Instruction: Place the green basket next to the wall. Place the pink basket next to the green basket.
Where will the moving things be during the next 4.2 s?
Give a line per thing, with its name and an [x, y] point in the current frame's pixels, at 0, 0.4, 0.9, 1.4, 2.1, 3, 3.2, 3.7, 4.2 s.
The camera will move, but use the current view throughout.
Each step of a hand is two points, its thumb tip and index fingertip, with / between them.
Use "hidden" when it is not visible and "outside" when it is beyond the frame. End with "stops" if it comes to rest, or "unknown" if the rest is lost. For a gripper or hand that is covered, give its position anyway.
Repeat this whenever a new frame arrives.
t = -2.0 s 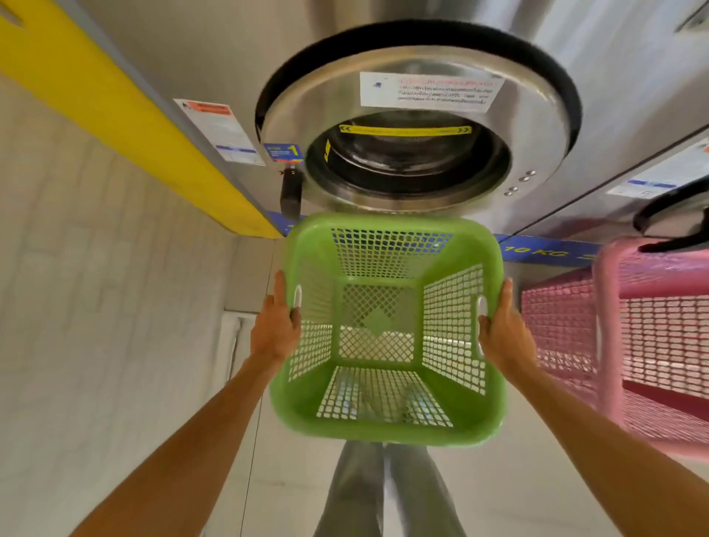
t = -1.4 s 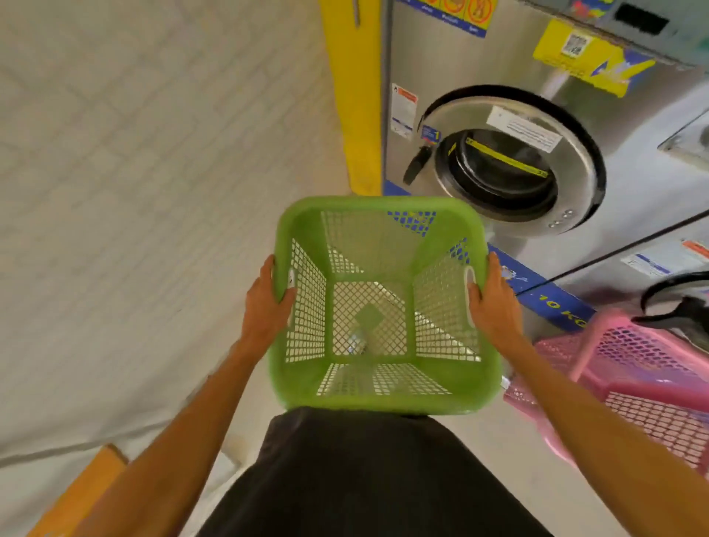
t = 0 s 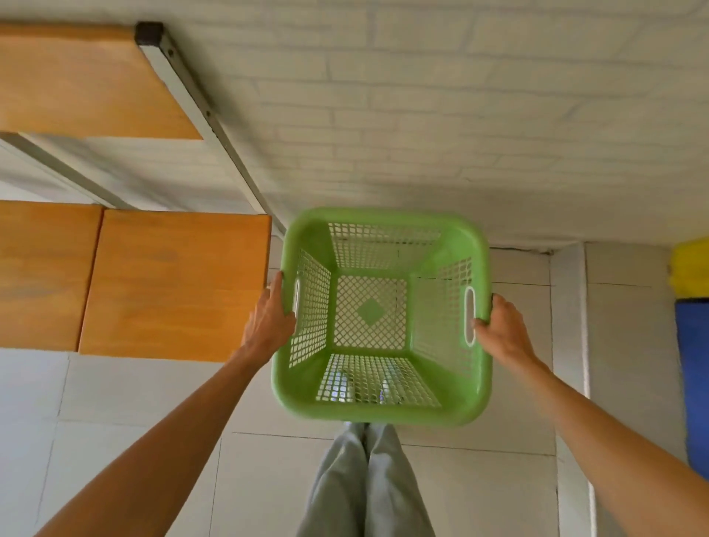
green plastic laundry basket: [380, 316] [374, 302] [368, 298] [377, 288] stops
left hand: [285, 318]/[285, 273] [293, 299]/[289, 261] [295, 300]/[285, 262] [322, 318]/[305, 259] outside outside outside outside outside
right hand: [475, 322]/[483, 306] [451, 306]/[463, 293] [437, 300]/[454, 278] [512, 350]/[542, 335] outside outside outside outside outside

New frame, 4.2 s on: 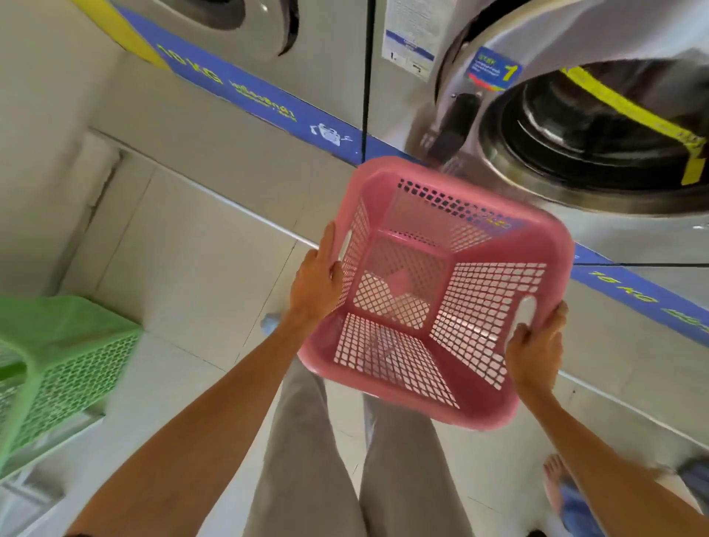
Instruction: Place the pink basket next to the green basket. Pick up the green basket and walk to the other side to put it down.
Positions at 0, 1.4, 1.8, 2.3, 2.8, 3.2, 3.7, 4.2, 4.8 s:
green plastic laundry basket: [58, 371] [58, 371] [58, 371] [58, 371] [58, 371] [58, 371] [58, 371] [46, 356] outside
pink plastic laundry basket: [430, 293] [137, 235] [122, 227] [102, 223] [70, 221] [63, 207] stops
left hand: [340, 260]/[326, 223] outside [6, 304]/outside outside outside outside outside outside outside
right hand: [526, 334]/[562, 307] [79, 166]/[78, 148] [69, 159]/[68, 148] [66, 152]/[62, 143] [25, 164]/[8, 136] outside outside outside outside

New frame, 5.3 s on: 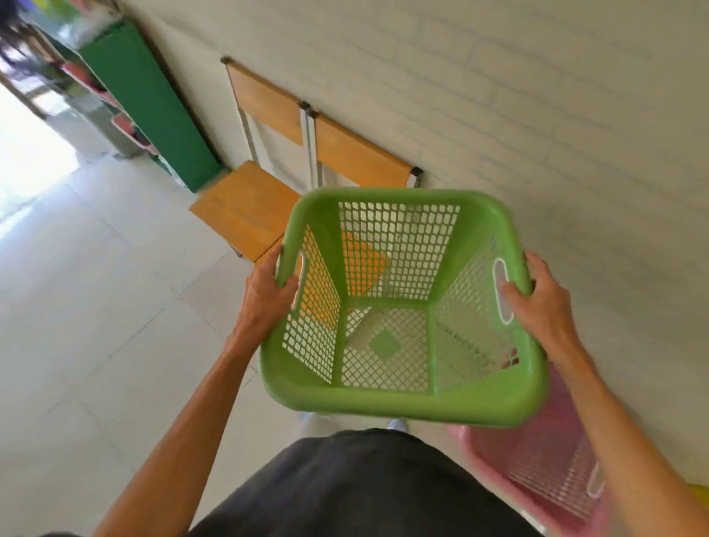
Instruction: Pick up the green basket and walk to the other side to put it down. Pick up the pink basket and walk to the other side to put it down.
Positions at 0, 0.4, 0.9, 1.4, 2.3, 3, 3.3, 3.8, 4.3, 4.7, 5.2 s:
green plastic laundry basket: [399, 310] [245, 302] [77, 321] [38, 274] [100, 186] [194, 200] [218, 212] [240, 219] stops
left hand: [293, 274]/[280, 241] [69, 315]/[37, 287] outside outside outside [78, 106]/[94, 91] [125, 126]/[139, 114] [156, 141]/[169, 126] [157, 137]/[168, 123] [111, 74]/[131, 70] [110, 76]/[142, 76]
right hand: [501, 279]/[518, 252] [291, 254]/[304, 216] [57, 253]/[63, 220] outside [10, 118]/[33, 104] [151, 153]/[168, 153] [186, 169]/[190, 170] [210, 178]/[213, 180] [199, 165]/[215, 164] [140, 99]/[159, 108] [102, 129]/[124, 150]

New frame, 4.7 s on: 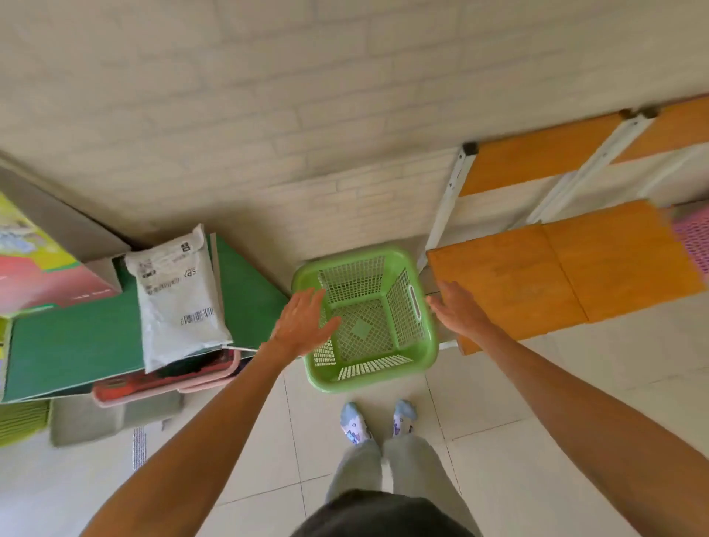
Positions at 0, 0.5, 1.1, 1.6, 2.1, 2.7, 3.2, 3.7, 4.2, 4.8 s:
pink plastic laundry basket: [692, 238] [692, 238] [692, 238] [692, 238] [692, 238] [692, 238] [692, 238] outside outside outside
left hand: [340, 317]/[322, 288] [513, 297]/[497, 257] outside outside outside outside outside outside outside outside
right hand: [428, 298]/[436, 287] [665, 354]/[670, 347] outside outside outside outside outside outside outside outside

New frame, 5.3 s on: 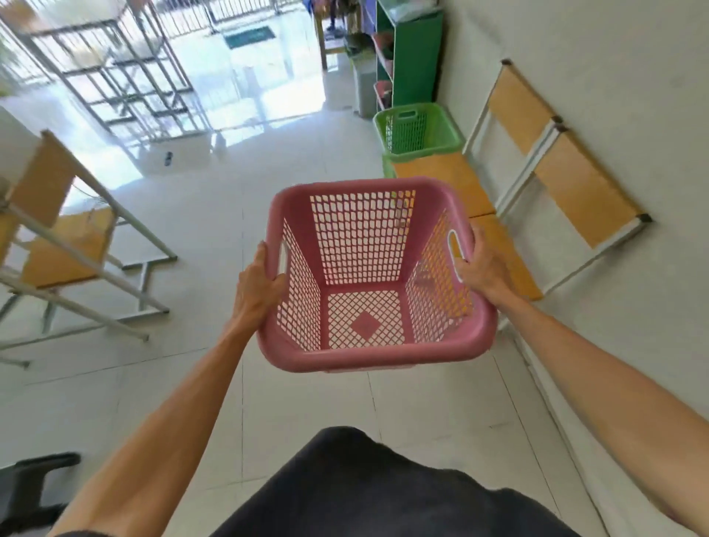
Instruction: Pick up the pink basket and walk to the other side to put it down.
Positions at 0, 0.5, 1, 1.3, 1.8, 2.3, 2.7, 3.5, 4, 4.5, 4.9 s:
pink plastic laundry basket: [374, 277] [330, 215] [332, 142] [353, 108] [405, 94] [424, 117] [417, 144] [409, 187] [412, 165] stops
left hand: [288, 271]/[272, 244] [244, 185]/[226, 163] [265, 90]/[253, 75] [291, 40]/[286, 28] [358, 4]/outside [400, 17]/[410, 4] [407, 50]/[418, 40] [403, 105]/[409, 101] [411, 73]/[418, 72] [415, 48]/[432, 56] [407, 72]/[429, 82]
right hand: [451, 245]/[469, 223] [380, 169]/[390, 155] [373, 86]/[382, 84] [387, 59]/[397, 59] [420, 53]/[430, 55] [435, 67]/[442, 71] [433, 91]/[439, 99] [423, 148]/[427, 152] [428, 105]/[429, 117] [407, 74]/[408, 92] [356, 102]/[351, 125]

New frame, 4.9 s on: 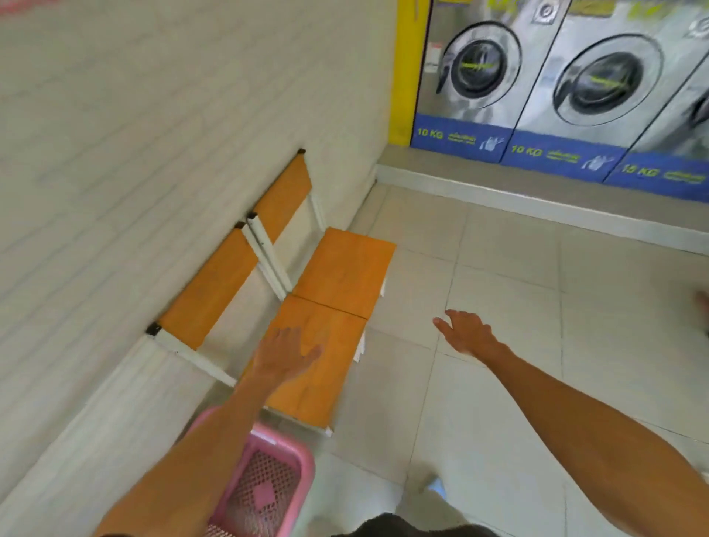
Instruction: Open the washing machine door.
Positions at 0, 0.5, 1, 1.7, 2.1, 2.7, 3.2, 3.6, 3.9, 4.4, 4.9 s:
round steel washing machine door: [607, 81] [607, 81] [607, 81] [607, 81] [607, 81] [607, 80] [609, 82] [610, 89] [626, 100] [633, 100] [633, 93]
left hand: [322, 345]/[298, 330] [489, 223]/[463, 207] [489, 135]/[474, 123] [538, 68]/[531, 59] [543, 54]/[545, 49] [561, 40]/[576, 37] [555, 49]/[576, 36] [562, 48]/[579, 35] [567, 46]/[579, 31] [571, 46]/[577, 32] [571, 46]/[571, 35]
right hand: [437, 318]/[449, 311] [581, 228]/[591, 229] [559, 136]/[568, 140] [587, 84]/[597, 83] [577, 77]/[586, 77] [564, 80]/[572, 84] [565, 85]/[571, 88] [583, 100]/[584, 101] [612, 110]/[612, 114] [623, 113]/[625, 113] [628, 100]/[634, 101]

